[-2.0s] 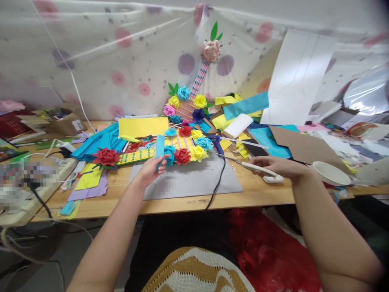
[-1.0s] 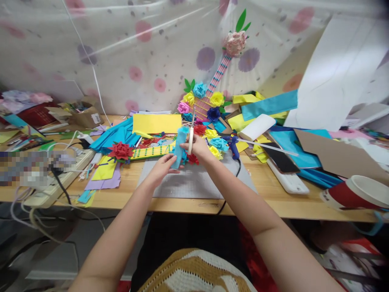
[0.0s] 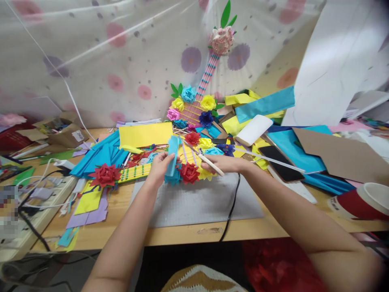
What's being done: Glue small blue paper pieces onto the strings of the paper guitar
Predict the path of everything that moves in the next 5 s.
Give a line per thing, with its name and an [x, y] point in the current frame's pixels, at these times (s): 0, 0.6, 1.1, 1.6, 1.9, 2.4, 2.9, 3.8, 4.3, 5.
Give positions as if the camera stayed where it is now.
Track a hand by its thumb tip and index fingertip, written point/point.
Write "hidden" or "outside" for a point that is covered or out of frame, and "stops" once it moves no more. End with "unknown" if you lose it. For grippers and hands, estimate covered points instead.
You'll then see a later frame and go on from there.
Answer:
white-handled scissors: [207, 161] [202, 162] [188, 186] [172, 198] [172, 198] [174, 195] [173, 196] [176, 195] [177, 195] [167, 173]
folded blue paper strip: [173, 156] [176, 160] [159, 183] [148, 199] [148, 199] [149, 199] [148, 198] [150, 197] [140, 205] [152, 195]
left hand: [177, 154]/[174, 156] [180, 159]/[178, 158] [164, 180]/[165, 179] [152, 195]/[155, 193] [153, 196]/[156, 194] [154, 195]/[157, 194] [154, 194]/[158, 194] [156, 195]/[160, 192] [148, 198]/[153, 198] [159, 188]/[159, 190]
right hand: [199, 170]/[206, 169] [197, 172]/[208, 171] [181, 199]/[190, 196] [163, 206]/[175, 209] [162, 206]/[175, 208] [163, 202]/[177, 205] [163, 202]/[179, 203] [168, 202]/[181, 202] [172, 205]/[183, 204] [158, 182]/[164, 174]

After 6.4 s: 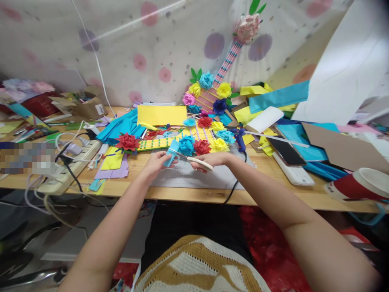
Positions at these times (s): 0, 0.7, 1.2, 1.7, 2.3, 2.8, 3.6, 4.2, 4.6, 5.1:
white-handled scissors: [194, 160] [190, 159] [187, 161] [187, 162] [188, 162] [189, 163] [188, 153] [179, 138] [187, 156] [192, 163]
folded blue paper strip: [172, 153] [169, 157] [167, 162] [170, 161] [170, 161] [170, 161] [164, 156] [169, 154] [164, 151] [171, 155]
left hand: [174, 156]/[174, 156] [171, 159]/[173, 159] [170, 164]/[171, 163] [172, 163]/[173, 163] [173, 163]/[173, 163] [174, 164]/[173, 163] [170, 155]/[168, 157] [174, 155]/[173, 159] [167, 155]/[168, 156] [172, 159]/[174, 160]
right hand: [190, 170]/[197, 169] [187, 168]/[192, 167] [180, 165]/[190, 169] [183, 167]/[192, 169] [184, 168]/[192, 169] [184, 168]/[193, 170] [179, 156]/[188, 161] [172, 150]/[176, 142] [178, 164]/[188, 165] [184, 169]/[193, 173]

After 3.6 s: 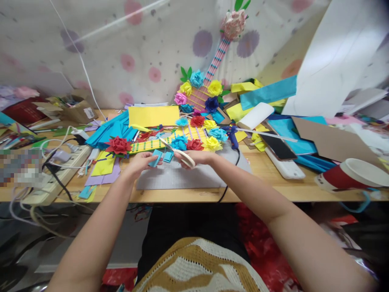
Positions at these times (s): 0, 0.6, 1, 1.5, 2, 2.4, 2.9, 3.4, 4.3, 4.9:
white-handled scissors: [179, 153] [170, 139] [178, 157] [183, 163] [180, 164] [179, 162] [184, 161] [185, 160] [184, 160] [222, 157]
folded blue paper strip: [156, 158] [161, 155] [155, 153] [163, 157] [162, 158] [163, 156] [166, 154] [167, 155] [165, 161] [152, 156]
left hand: [162, 156]/[159, 158] [165, 156]/[164, 160] [158, 157]/[160, 157] [164, 160]/[166, 161] [162, 161]/[163, 161] [161, 161]/[163, 161] [165, 159]/[167, 158] [167, 159]/[168, 158] [165, 160]/[167, 159] [159, 153]/[154, 155]
right hand: [170, 157]/[180, 162] [163, 151]/[167, 142] [169, 165]/[180, 166] [176, 170]/[186, 173] [172, 172]/[182, 173] [172, 173]/[183, 171] [176, 169]/[186, 169] [176, 168]/[188, 168] [175, 165]/[186, 168] [217, 167]/[222, 167]

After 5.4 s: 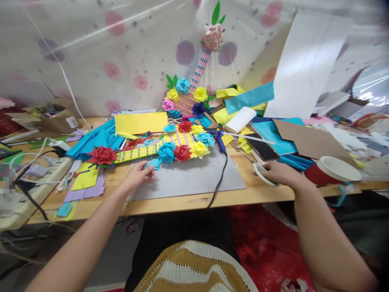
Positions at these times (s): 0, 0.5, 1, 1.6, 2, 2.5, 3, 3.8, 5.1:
white-handled scissors: [260, 171] [237, 163] [240, 165] stops
left hand: [158, 167]/[152, 170] [159, 176]/[155, 174] [155, 181]/[161, 163] [153, 165]/[154, 159] [156, 165]/[156, 161] [152, 164]/[149, 163] [155, 166]/[150, 165] [155, 169]/[152, 166] [157, 168]/[153, 168]
right hand: [252, 172]/[260, 176] [230, 163]/[237, 165] [154, 176]/[154, 166] [162, 164]/[165, 162] [164, 163]/[165, 161] [164, 162]/[167, 160] [159, 164]/[165, 160] [157, 168]/[162, 163] [157, 169]/[160, 163]

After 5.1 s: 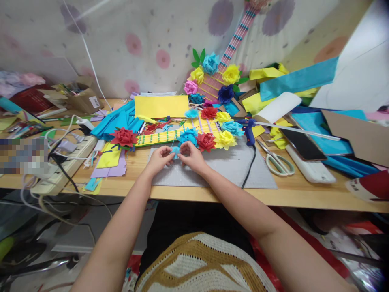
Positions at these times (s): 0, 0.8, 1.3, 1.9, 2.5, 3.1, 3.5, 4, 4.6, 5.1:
folded blue paper strip: [175, 151] [175, 151] [174, 151] [175, 152] [175, 152] [174, 150] [166, 145] [172, 148] [171, 149] [170, 145]
left hand: [179, 154]/[173, 153] [178, 156]/[176, 155] [178, 156]/[176, 156] [178, 157]/[177, 156] [178, 159]/[176, 156] [176, 153]/[173, 153] [166, 146]/[164, 144] [174, 155]/[173, 148] [174, 153]/[169, 150] [172, 147]/[168, 147]
right hand: [178, 155]/[181, 149] [178, 154]/[181, 150] [178, 154]/[177, 153] [178, 155]/[176, 154] [177, 154]/[176, 156] [175, 152]/[175, 152] [184, 144]/[183, 146] stops

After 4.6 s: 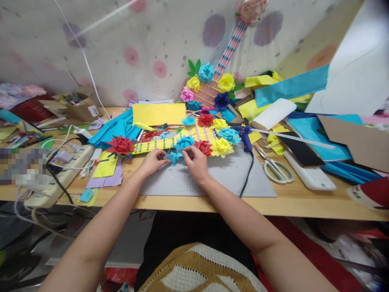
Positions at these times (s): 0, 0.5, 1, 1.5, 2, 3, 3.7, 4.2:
left hand: [171, 161]/[166, 158] [169, 155]/[164, 156] [177, 164]/[175, 162] [175, 161]/[175, 161] [178, 162]/[174, 161] [172, 170]/[169, 164] stops
right hand: [183, 151]/[183, 153] [181, 152]/[182, 154] [175, 160]/[177, 160] [175, 160]/[177, 160] [176, 158]/[177, 158] [175, 169]/[175, 169] stops

